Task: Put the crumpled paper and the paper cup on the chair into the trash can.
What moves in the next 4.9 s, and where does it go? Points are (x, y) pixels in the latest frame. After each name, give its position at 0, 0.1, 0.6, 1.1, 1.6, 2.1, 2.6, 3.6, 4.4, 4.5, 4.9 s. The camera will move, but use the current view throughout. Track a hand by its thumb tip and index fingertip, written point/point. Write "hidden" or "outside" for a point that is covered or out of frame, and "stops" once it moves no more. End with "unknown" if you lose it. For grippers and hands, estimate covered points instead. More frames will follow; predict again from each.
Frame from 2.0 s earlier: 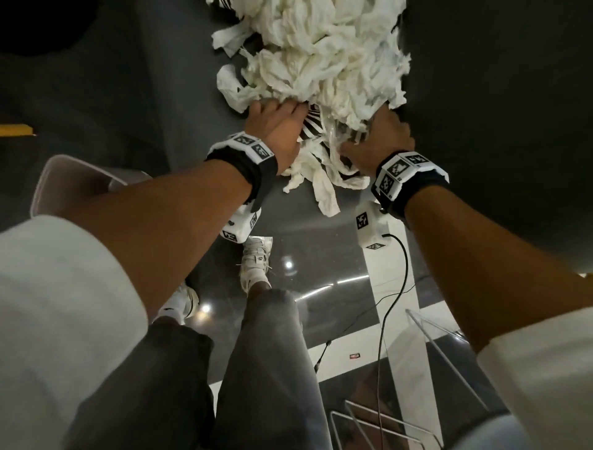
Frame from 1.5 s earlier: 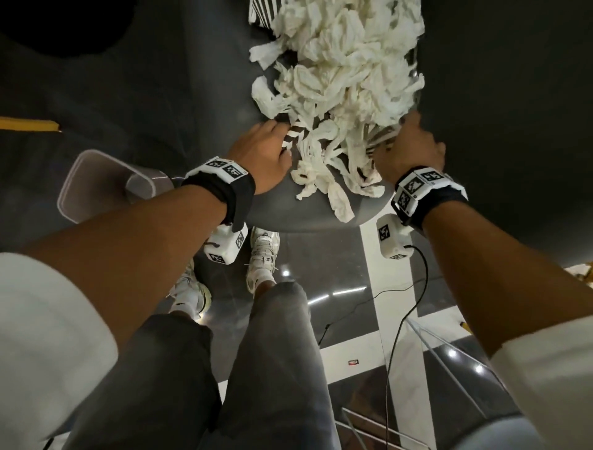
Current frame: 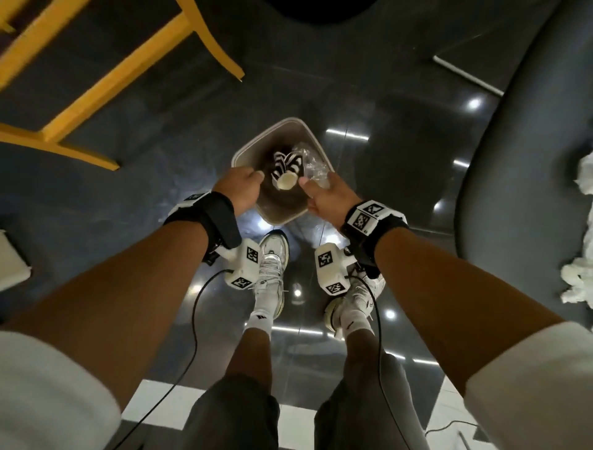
crushed clear plastic cup: (312, 167) (315, 170) (271, 176) (283, 163) stops
small wad of white paper: outside outside outside outside (557, 245) (528, 220) (540, 237) (534, 220) (465, 221) (429, 213) (300, 174)
left hand: (263, 174)/(261, 189) (262, 176)/(258, 189) (266, 183)/(268, 181) (412, 203)/(410, 206) (590, 271)/outside (538, 215)/(536, 215) (566, 263)/(549, 219) (574, 236)/(591, 192) (509, 231)/(495, 241) (469, 222)/(451, 233) (279, 178)/(279, 182)
right hand: (299, 177)/(309, 174) (300, 184)/(311, 178) (280, 195)/(303, 178) (468, 215)/(463, 215) (571, 288)/(570, 265) outside outside (588, 261)/outside (511, 245)/(506, 229) (472, 237)/(464, 217) (309, 172)/(314, 160)

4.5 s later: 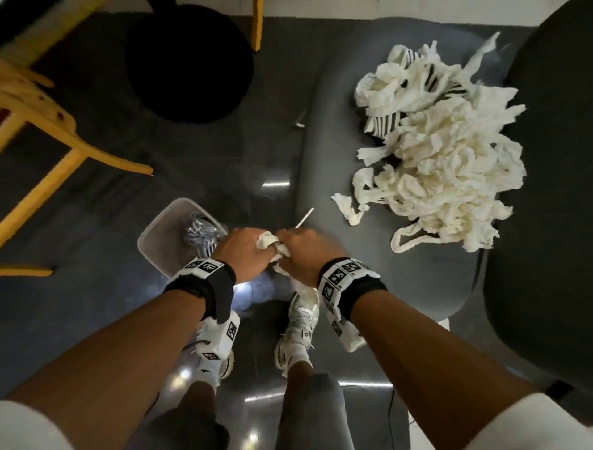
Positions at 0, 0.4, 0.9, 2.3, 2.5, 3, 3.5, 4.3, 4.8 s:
small wad of white paper: (274, 246) (183, 241) (179, 238) (198, 234) stops
large bunch of white paper strips: hidden hidden hidden (419, 170) (388, 181) (364, 195) (350, 194) (307, 218) (300, 217)
left hand: (277, 248)/(268, 258) (152, 250)/(155, 252) (172, 251)/(166, 234) (393, 162)/(390, 166) (341, 173)/(333, 190) (325, 202)/(342, 192) (322, 205)/(332, 191) (283, 215)/(290, 208) (271, 229)/(279, 223)
right hand: (282, 257)/(279, 244) (174, 240)/(182, 229) (174, 249)/(177, 225) (431, 216)/(425, 216) (429, 199)/(431, 216) (426, 196)/(410, 158) (402, 163)/(415, 144) (356, 216)/(359, 189) (423, 196)/(425, 172)

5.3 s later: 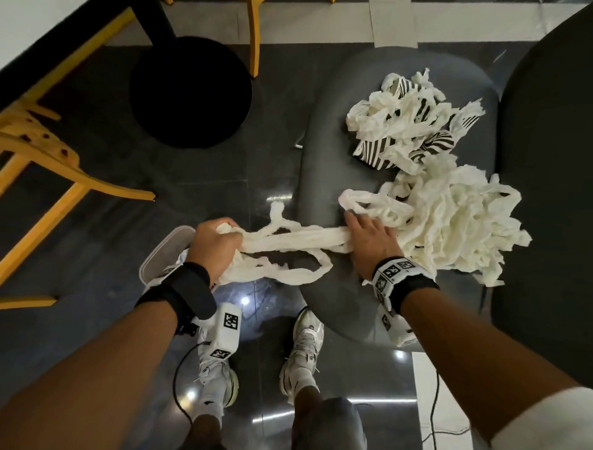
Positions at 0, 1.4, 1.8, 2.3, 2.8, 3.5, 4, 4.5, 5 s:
large bunch of white paper strips: (273, 249) (259, 265) (279, 258) (286, 251) (276, 239) (266, 256) (185, 267) (109, 280) (172, 266)
left hand: (239, 240)/(245, 241) (271, 247)/(272, 246) (282, 262)/(285, 257) (285, 258)/(283, 256) (289, 222)/(292, 223) (260, 252)/(262, 236) (188, 262)/(196, 250) (117, 277)/(117, 267) (175, 283)/(168, 266)
right hand: (354, 251)/(348, 214) (274, 267)/(273, 246) (315, 275)/(310, 225) (329, 236)/(329, 204) (286, 257)/(284, 242) (316, 236)/(306, 227) (196, 254)/(181, 246) (122, 271)/(110, 264) (187, 264)/(180, 266)

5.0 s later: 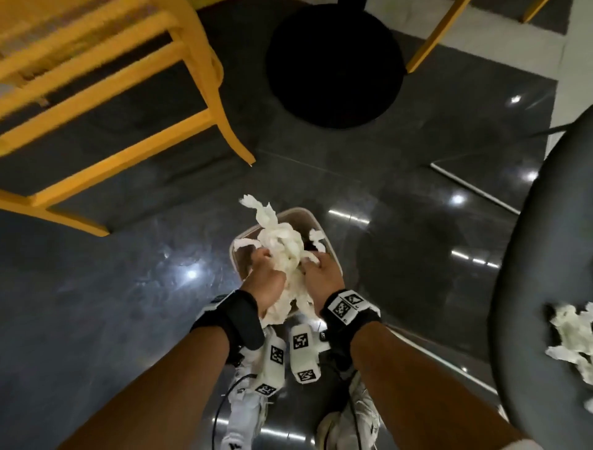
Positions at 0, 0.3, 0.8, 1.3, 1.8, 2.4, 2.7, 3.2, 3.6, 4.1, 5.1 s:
large bunch of white paper strips: (283, 255) (283, 249) (296, 262) (296, 262) (296, 262) (296, 262) (296, 262) (296, 262) (296, 262) (296, 262) hidden
twisted white paper strips: outside outside outside (545, 350) (590, 384) (545, 323) (554, 333) (569, 332) (555, 327) (505, 311) (263, 257)
zebra-striped paper cup: outside outside outside outside outside outside outside outside outside outside (313, 235)
left hand: (280, 278)/(276, 252) (279, 282)/(278, 262) (310, 277)/(318, 270) outside outside outside outside outside/(590, 334) outside (559, 349)/(532, 344) (284, 264)/(268, 252)
right hand: (303, 260)/(294, 259) (289, 279)/(301, 254) (370, 309)/(354, 296) outside outside outside outside outside outside outside (297, 237)/(323, 237)

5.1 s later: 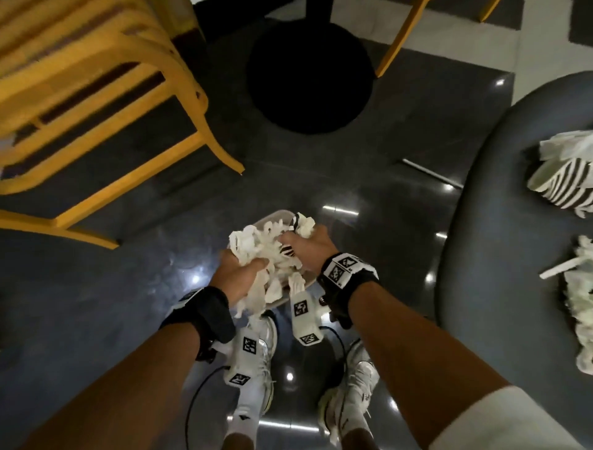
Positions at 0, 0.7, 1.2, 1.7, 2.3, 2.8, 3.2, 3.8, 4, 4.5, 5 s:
twisted white paper strips: (255, 255) (283, 246) (283, 246) (283, 246) (283, 246) (283, 246) hidden hidden hidden hidden hidden
zebra-striped paper cup: (565, 184) (565, 184) (565, 184) (547, 198) (524, 216) (437, 223) (277, 251) (268, 264) (272, 258) (266, 260) (266, 260)
zebra-striped paper cup: outside outside outside outside (578, 188) (477, 188) (307, 224) (288, 241) (292, 239) hidden hidden
tangle of white paper: (570, 148) (570, 148) (570, 148) (559, 192) (520, 206) (431, 207) (289, 246) (277, 261) (281, 263) (266, 247) (266, 247)
left hand: (271, 259)/(259, 250) (276, 260)/(272, 244) (531, 196)/(525, 148) (558, 226)/(592, 189) (557, 245)/(526, 192) (488, 251)/(456, 215) (301, 274)/(293, 252) (257, 260)/(256, 258) (263, 255)/(265, 248) (415, 231)/(418, 212) (592, 301)/outside
right hand: (279, 236)/(303, 235) (311, 266)/(306, 265) (579, 194)/(563, 192) outside (590, 211)/(589, 174) (478, 212)/(481, 191) (302, 244)/(309, 234) (289, 251)/(295, 245) (292, 247)/(292, 246) (455, 210)/(446, 200) outside

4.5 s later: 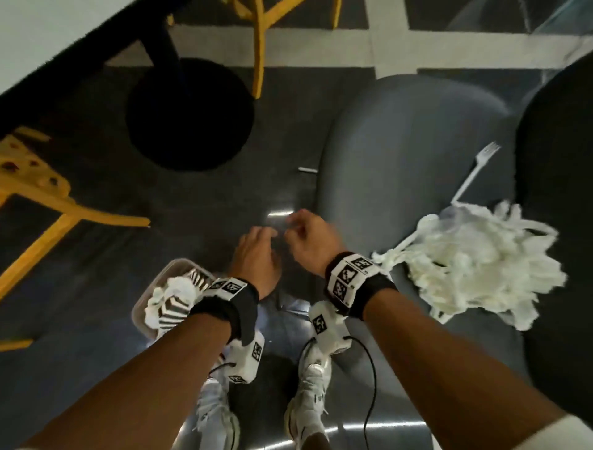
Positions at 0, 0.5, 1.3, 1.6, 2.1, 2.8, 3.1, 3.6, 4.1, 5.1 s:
white plastic fork: (475, 172) (475, 172) (406, 166) (356, 219) (251, 264) hidden hidden hidden hidden hidden
white plastic spoon with paper strip: (412, 238) (433, 225) (354, 237) (326, 247) (258, 289) (190, 296) (188, 299) hidden hidden hidden
crumpled clear plastic: (459, 227) (459, 227) (459, 227) (459, 227) (459, 227) (459, 227) (459, 227) (459, 227) (459, 227) (428, 246)
left hand: (270, 256)/(273, 237) (422, 267)/(419, 225) (357, 245)/(343, 247) (352, 265)/(320, 243) (268, 293)/(262, 281) (189, 315)/(193, 299) (179, 309)/(186, 307) (272, 278)/(275, 262) (450, 289)/(475, 242) (423, 278)/(410, 249)
right hand: (286, 233)/(282, 224) (475, 199)/(472, 200) (430, 182)/(428, 183) (375, 236)/(371, 230) (264, 288)/(255, 297) (204, 305)/(203, 299) (202, 305)/(205, 297) (316, 286)/(306, 282) (480, 298)/(468, 293) (531, 249)/(537, 242)

